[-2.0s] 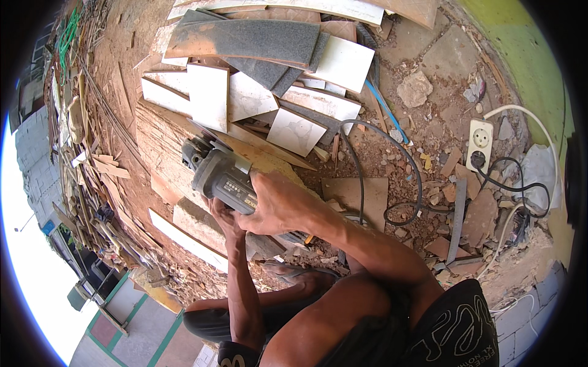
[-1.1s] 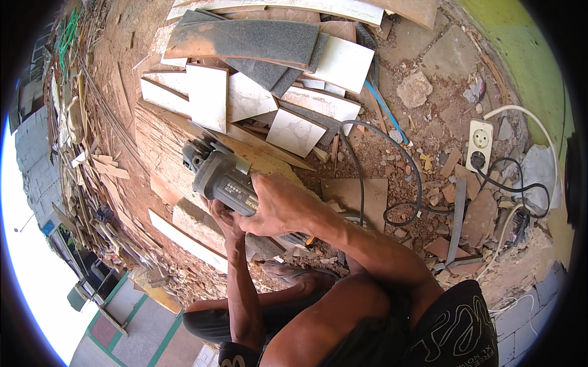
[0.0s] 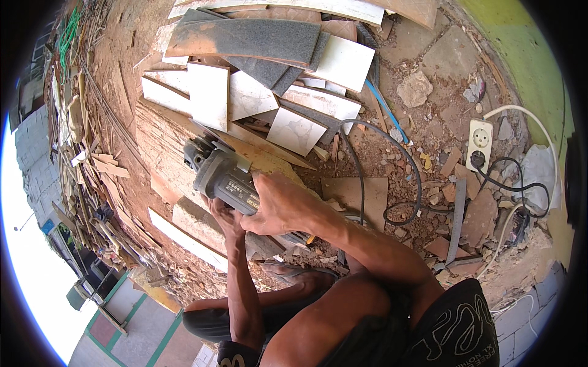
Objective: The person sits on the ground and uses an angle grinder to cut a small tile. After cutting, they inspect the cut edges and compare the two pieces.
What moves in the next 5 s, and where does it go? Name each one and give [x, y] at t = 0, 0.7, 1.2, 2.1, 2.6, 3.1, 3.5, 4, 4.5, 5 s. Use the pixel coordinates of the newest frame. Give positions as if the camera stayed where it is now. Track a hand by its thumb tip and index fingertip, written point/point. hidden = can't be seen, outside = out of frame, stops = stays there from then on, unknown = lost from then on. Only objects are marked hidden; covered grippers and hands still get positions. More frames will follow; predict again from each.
left hand: [240, 194]/[233, 196] [241, 197]/[233, 199] [241, 198]/[235, 199] [240, 197]/[234, 194] [241, 199]/[231, 186] stops

